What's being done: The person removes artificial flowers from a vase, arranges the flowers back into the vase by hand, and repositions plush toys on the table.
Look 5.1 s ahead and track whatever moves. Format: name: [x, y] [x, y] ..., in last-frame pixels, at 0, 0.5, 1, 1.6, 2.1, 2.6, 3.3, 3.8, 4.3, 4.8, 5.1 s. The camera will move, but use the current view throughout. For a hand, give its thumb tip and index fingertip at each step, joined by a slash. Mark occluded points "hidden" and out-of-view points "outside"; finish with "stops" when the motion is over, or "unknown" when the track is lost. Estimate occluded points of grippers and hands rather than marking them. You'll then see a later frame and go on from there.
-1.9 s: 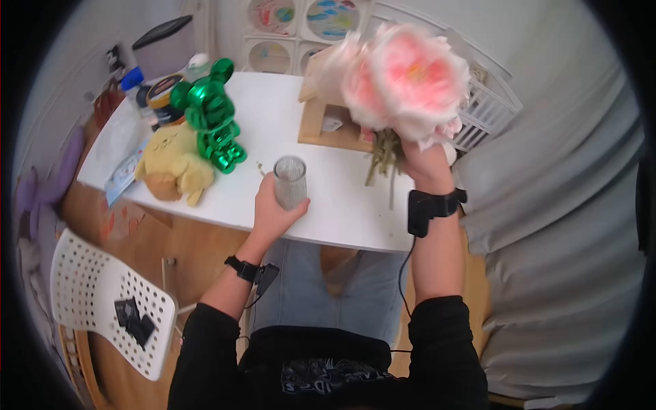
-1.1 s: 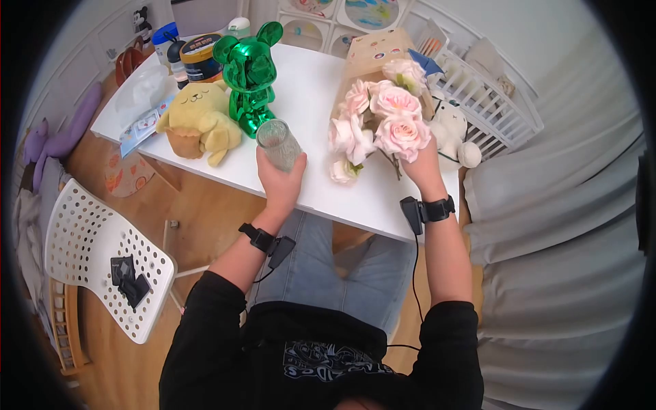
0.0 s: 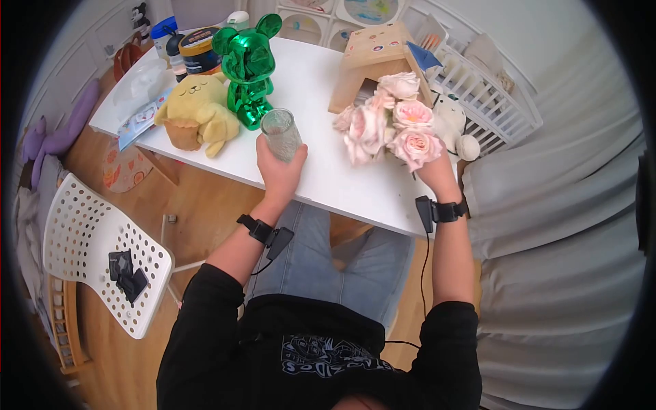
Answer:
bunch of pink artificial roses: [392, 123] [382, 126] [365, 147] [388, 135] [368, 154] [376, 151] [377, 142] [357, 141] [359, 139] [362, 157] [361, 159]
right hand: [402, 153]/[405, 136] [399, 152]/[403, 132] [372, 178]/[383, 155] [395, 162]/[397, 146] [375, 172]/[379, 156] [416, 164]/[417, 152] [395, 163]/[399, 150] [358, 152]/[356, 142] [378, 161]/[371, 148] [372, 177]/[371, 163] [373, 178]/[371, 165]

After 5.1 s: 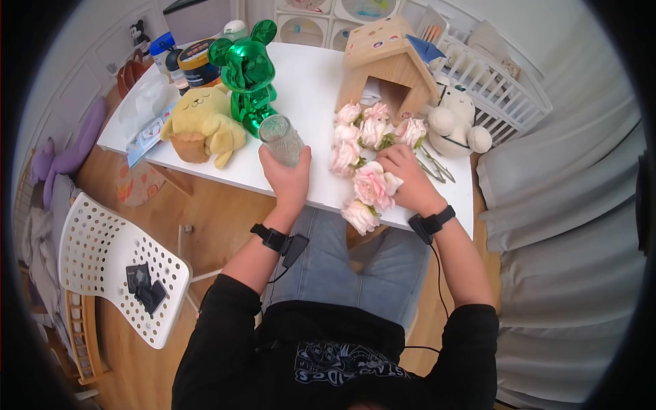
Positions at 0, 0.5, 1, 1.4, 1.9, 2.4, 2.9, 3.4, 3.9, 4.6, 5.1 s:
clear glass vase: [281, 139] [280, 141] [286, 142] [291, 140] [296, 102] [298, 71] stops
bunch of pink artificial roses: [371, 159] [364, 157] [373, 150] [371, 141] [376, 139] [385, 135] [386, 135] [377, 135] [359, 131] [355, 142] [354, 141]
left hand: [307, 148]/[277, 139] [306, 147]/[275, 137] [310, 151]/[279, 133] [312, 150]/[285, 129] [315, 115]/[292, 92] [313, 83]/[289, 71] [304, 102]/[278, 86] [368, 171]/[356, 135] [313, 163]/[307, 126] [329, 186]/[333, 169] [355, 199]/[364, 172]
right hand: [384, 178]/[380, 165] [375, 175]/[367, 149] [383, 169]/[379, 144] [397, 141]/[406, 114] [389, 159]/[389, 146] [432, 174]/[431, 162] [435, 186]/[435, 176] [388, 170]/[387, 158] [376, 159]/[375, 149] [399, 155]/[396, 147] [406, 156]/[402, 145]

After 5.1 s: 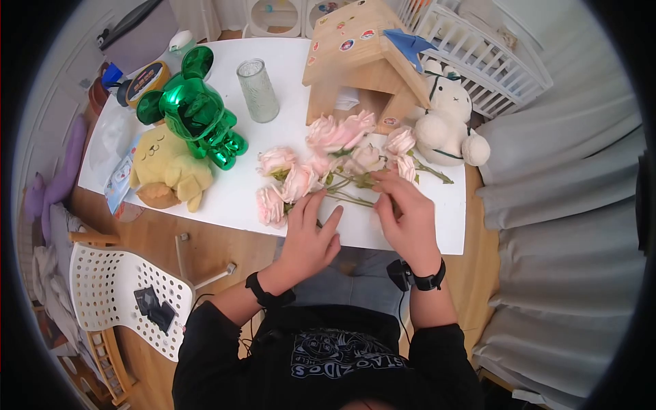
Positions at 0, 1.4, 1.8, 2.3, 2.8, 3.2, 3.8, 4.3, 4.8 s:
pink artificial rose: [404, 167] [404, 167] [404, 167] [397, 167] [403, 161] [397, 165] [412, 157] [486, 156] [312, 128]
pink artificial rose: [354, 128] [409, 119] [385, 130] stops
left hand: [333, 236]/[339, 211] [363, 226]/[370, 212] [359, 222]/[367, 210] [362, 224]/[370, 214] [369, 227]/[378, 219] [382, 227]/[396, 213] [372, 226]/[381, 205] [372, 225]/[380, 210] [372, 234]/[376, 221]
right hand: [384, 199]/[379, 187] [425, 191]/[426, 174] [434, 206]/[436, 193] [432, 197]/[429, 189] [428, 219]/[425, 202] [407, 219]/[406, 202] [397, 213]/[403, 201] [454, 211]/[453, 192] [361, 194]/[353, 178]

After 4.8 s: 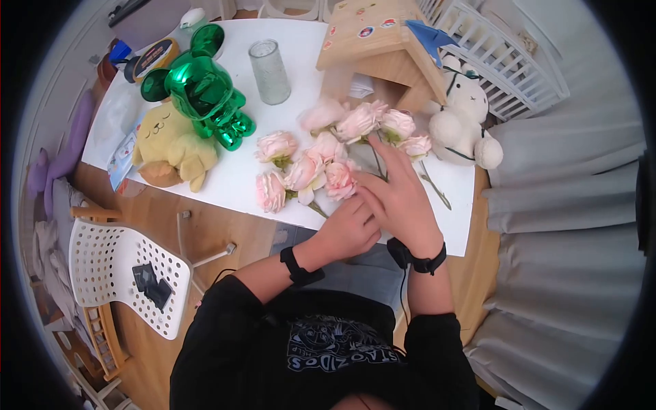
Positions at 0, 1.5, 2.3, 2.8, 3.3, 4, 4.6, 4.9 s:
shiny green bear figure: [202, 90] [202, 90] [202, 90] [202, 90] [202, 90] [203, 87] [206, 75] [207, 68]
white plush rabbit: [462, 118] [462, 118] [462, 118] [462, 118] [464, 118] [461, 103] stops
pink artificial rose: [323, 115] [301, 124] stops
left hand: [375, 228]/[381, 215] [298, 191]/[292, 159] [294, 181]/[283, 159] [335, 201]/[347, 180] [291, 179]/[290, 153] [209, 95]/[173, 82] [200, 83]/[184, 67] [202, 76]/[184, 62]
right hand: [368, 187]/[361, 170] [384, 197]/[385, 179] [378, 205]/[386, 176] [406, 191]/[411, 178] [465, 149]/[478, 134] [477, 134]/[489, 133] [462, 131]/[478, 126] [462, 132]/[477, 126]

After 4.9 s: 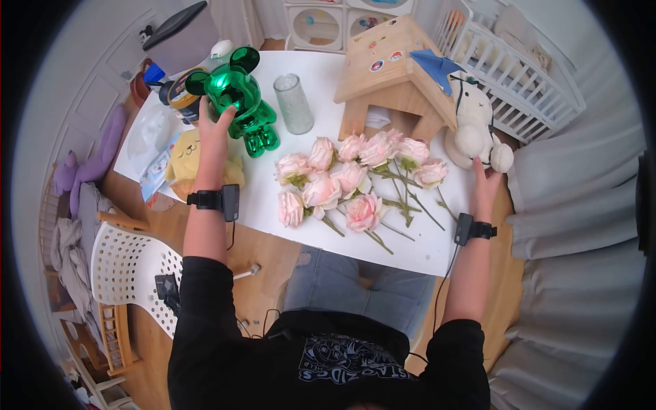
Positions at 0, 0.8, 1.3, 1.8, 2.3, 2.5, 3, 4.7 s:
yellow plush dog: [196, 165] [217, 164] [219, 173] stops
left hand: [231, 105]/[215, 90] [218, 177]/[194, 159] [278, 179]/[273, 150] [312, 107]/[309, 78] [339, 236]/[343, 189] [350, 230]/[349, 187] [337, 214]/[328, 175] [237, 96]/[224, 62]
right hand: [476, 156]/[492, 150] [477, 158]/[492, 150] [480, 159]/[492, 152] [488, 165]/[497, 152] [488, 176]/[488, 172] [439, 213]/[455, 202] [417, 216]/[426, 200] unknown

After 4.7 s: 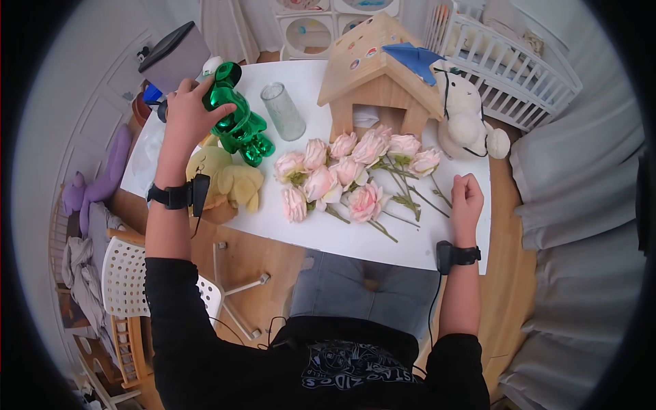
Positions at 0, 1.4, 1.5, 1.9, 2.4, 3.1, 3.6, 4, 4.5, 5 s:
clear glass vase: [283, 112] [283, 112] [283, 112] [283, 112] [289, 117] [418, 241] [429, 228] [421, 227] [421, 227] [428, 224]
yellow plush dog: [222, 182] [226, 189] [228, 191] [256, 200] stops
left hand: [227, 107]/[212, 77] [214, 199]/[186, 182] [214, 202]/[186, 186] [277, 136]/[270, 101] [290, 98]/[284, 78] [425, 256]/[432, 208] [435, 249]/[442, 204] [378, 233]/[390, 208] [381, 224]/[387, 213] [408, 250]/[406, 220]

